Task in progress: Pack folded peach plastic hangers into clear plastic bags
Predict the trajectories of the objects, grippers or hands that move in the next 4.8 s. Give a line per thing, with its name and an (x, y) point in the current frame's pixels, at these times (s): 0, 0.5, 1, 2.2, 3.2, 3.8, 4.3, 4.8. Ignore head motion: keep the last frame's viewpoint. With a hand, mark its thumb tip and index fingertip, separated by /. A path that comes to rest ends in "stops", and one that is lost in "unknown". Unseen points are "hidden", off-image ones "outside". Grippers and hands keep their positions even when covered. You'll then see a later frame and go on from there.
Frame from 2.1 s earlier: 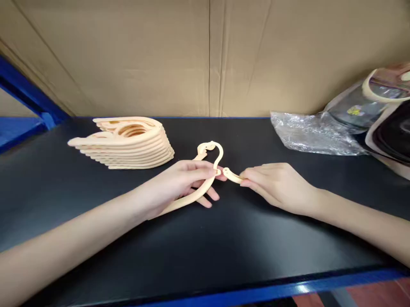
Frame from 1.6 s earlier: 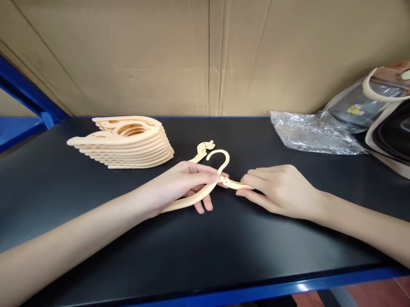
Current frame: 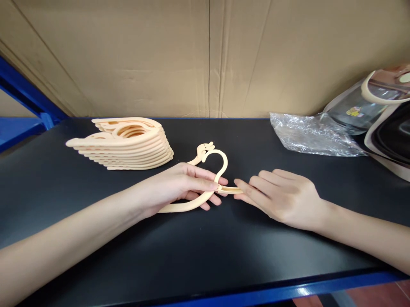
peach hanger arm with hook: (204, 198) (205, 200) (209, 198) (227, 194) (245, 179) (246, 177) stops
peach hanger arm without hook: (234, 191) (235, 193) (236, 194) (237, 154) (245, 148) (243, 151) stops
small notched peach hanger extension: (199, 158) (199, 158) (199, 158) (199, 158) (199, 158) (203, 149) (202, 147) (224, 179)
left hand: (222, 188)/(230, 185) (224, 190)/(231, 189) (227, 188)/(235, 186) (228, 202)/(227, 193) (214, 174)/(219, 162) (195, 164)/(204, 156) (183, 161)/(204, 148) (197, 171)/(223, 163)
right hand: (239, 195)/(241, 183) (239, 199)/(243, 189) (239, 199)/(244, 196) (245, 183)/(238, 181) (253, 161)/(246, 162) (254, 160)/(248, 162) (250, 159)/(247, 163) (241, 194)/(235, 175)

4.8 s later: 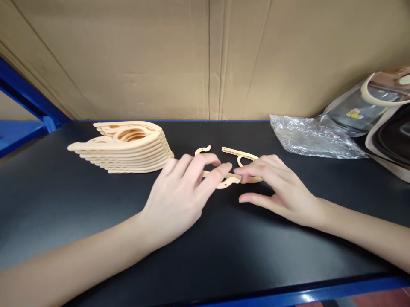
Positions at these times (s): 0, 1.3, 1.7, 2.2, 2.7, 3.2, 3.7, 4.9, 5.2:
peach hanger arm with hook: (247, 179) (237, 180) (239, 174) (239, 176) (237, 181) (237, 183) (237, 185) (237, 193) (239, 197)
peach hanger arm without hook: (243, 154) (241, 152) (244, 150) (247, 147) (253, 145) (279, 152) (293, 162) (288, 163) (277, 156)
small notched peach hanger extension: (224, 183) (205, 182) (214, 172) (211, 170) (206, 179) (207, 181) (210, 186) (209, 201) (175, 176)
left hand: (198, 175)/(223, 166) (219, 188)/(203, 184) (214, 175)/(208, 178) (214, 173)/(205, 183) (222, 186)/(195, 193) (221, 187)/(198, 194) (222, 191)/(201, 195) (223, 204)/(202, 200) (207, 210)/(208, 215)
right hand: (241, 198)/(235, 179) (244, 184)/(238, 181) (243, 180)/(244, 181) (244, 184)/(247, 183) (243, 188)/(244, 188) (243, 191)/(244, 190) (244, 192)/(245, 193) (244, 199)/(247, 200) (244, 199)/(242, 192)

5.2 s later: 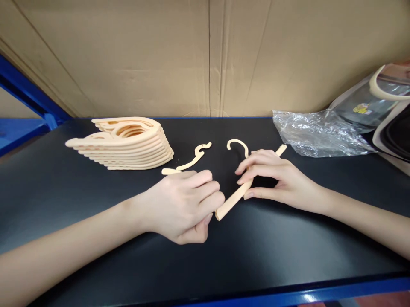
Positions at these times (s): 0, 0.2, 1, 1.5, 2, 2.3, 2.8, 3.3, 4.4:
peach hanger arm with hook: (239, 194) (239, 193) (234, 189) (232, 189) (236, 190) (240, 190) (219, 176) (214, 154) (210, 151)
peach hanger arm without hook: (279, 152) (268, 145) (256, 161) (260, 151) (250, 154) (250, 154) (240, 193) (224, 185) (227, 175)
small notched peach hanger extension: (173, 172) (205, 167) (218, 188) (219, 190) (218, 183) (217, 179) (225, 157) (223, 149) (222, 141)
small notched peach hanger extension: (197, 157) (197, 157) (197, 157) (197, 157) (197, 157) (197, 157) (197, 157) (203, 145) (232, 205)
left hand: (206, 207)/(207, 212) (212, 211)/(221, 209) (229, 223)/(221, 188) (223, 218)/(224, 191) (209, 196)/(229, 194) (208, 186)/(228, 187) (217, 182)/(221, 171) (210, 171)/(218, 157) (232, 255)/(233, 245)
right hand: (244, 197)/(243, 189) (246, 181)/(238, 172) (250, 165)/(245, 161) (250, 160)/(245, 165) (248, 168)/(253, 172) (249, 172)/(255, 180) (245, 195)/(236, 193) (243, 209)/(223, 191) (245, 181)/(230, 178)

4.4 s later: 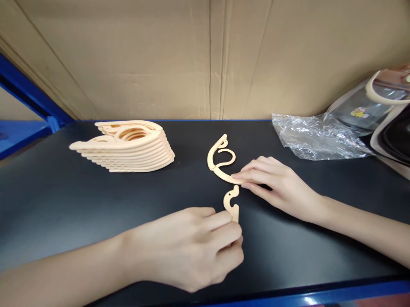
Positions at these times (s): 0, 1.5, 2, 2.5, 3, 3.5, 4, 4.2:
peach hanger arm with hook: (211, 153) (204, 153) (211, 160) (210, 159) (198, 164) (186, 163) (173, 163) (176, 159)
peach hanger arm without hook: (227, 177) (226, 176) (222, 176) (222, 188) (223, 193) (221, 198) (224, 217) (226, 220)
small notched peach hanger extension: (222, 144) (213, 153) (224, 166) (224, 164) (211, 162) (200, 156) (181, 150) (182, 153)
small notched peach hanger extension: (233, 207) (240, 200) (240, 214) (253, 178) (249, 185) (247, 192) (271, 235) (275, 244)
left hand: (233, 257)/(234, 247) (205, 175)/(208, 176) (194, 173)/(211, 181) (224, 197)/(221, 188) (221, 198)/(215, 200) (228, 204)/(213, 203) (217, 194)/(224, 193) (215, 185)/(220, 177)
right hand: (246, 184)/(231, 180) (248, 207)/(244, 198) (245, 225)/(242, 215) (252, 183)/(258, 186) (254, 189)/(246, 193) (249, 199)/(242, 201) (242, 232)/(253, 227) (245, 238)/(258, 234)

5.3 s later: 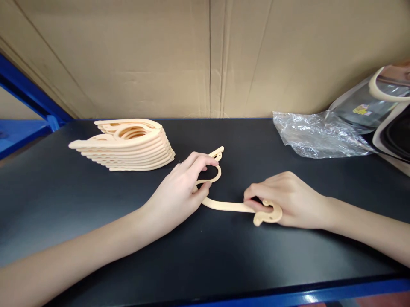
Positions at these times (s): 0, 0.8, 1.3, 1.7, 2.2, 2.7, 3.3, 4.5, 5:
peach hanger arm with hook: (211, 156) (205, 159) (196, 159) (191, 161) (189, 162) (187, 165) (184, 161) stops
peach hanger arm without hook: (227, 206) (224, 229) (227, 203) (224, 194) (227, 192) (225, 192) stops
small notched peach hanger extension: (218, 158) (217, 158) (214, 157) (210, 156) (207, 155) (205, 157) (200, 151) stops
small notched peach hanger extension: (273, 214) (257, 183) (250, 181) (248, 188) (254, 192) stops
left hand: (204, 182)/(219, 169) (224, 212)/(237, 191) (223, 206)/(233, 208) (228, 200)/(233, 191) (229, 198)/(242, 188) (233, 197)/(238, 184) (233, 198)/(241, 188) (235, 196)/(241, 185) (235, 196)/(242, 187)
right hand: (247, 207)/(257, 211) (243, 193)/(242, 173) (249, 187)/(238, 181) (250, 192)/(243, 195) (243, 201)/(254, 203) (241, 198)/(253, 202) (242, 197)/(258, 204) (244, 193)/(255, 201) (249, 194)/(254, 201)

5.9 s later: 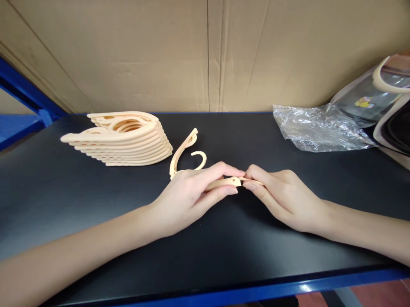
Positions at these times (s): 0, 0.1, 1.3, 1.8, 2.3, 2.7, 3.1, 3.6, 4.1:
peach hanger arm with hook: (179, 151) (179, 151) (179, 151) (180, 153) (181, 153) (184, 155) (199, 140) (186, 142) (190, 141)
peach hanger arm without hook: (220, 182) (220, 183) (221, 185) (220, 187) (218, 190) (218, 194) (222, 195) (220, 201) (217, 210)
small notched peach hanger extension: (192, 141) (192, 142) (191, 141) (195, 142) (196, 143) (201, 146) (203, 142) (192, 140) (195, 141)
small notched peach hanger extension: (252, 181) (252, 182) (252, 185) (249, 191) (247, 195) (247, 201) (250, 196) (237, 171) (226, 193)
left hand: (233, 189)/(242, 178) (234, 188)/(241, 177) (236, 192)/(236, 185) (235, 191)/(233, 191) (235, 194)/(234, 194) (234, 200)/(235, 190) (222, 177)/(223, 168) (208, 170)/(218, 162) (205, 166)/(215, 161)
right hand: (247, 183)/(254, 194) (246, 182)/(254, 194) (243, 193)/(251, 198) (241, 198)/(248, 193) (240, 202)/(249, 193) (237, 208)/(251, 198) (243, 202)/(251, 198) (248, 204)/(239, 202) (249, 207)/(236, 215)

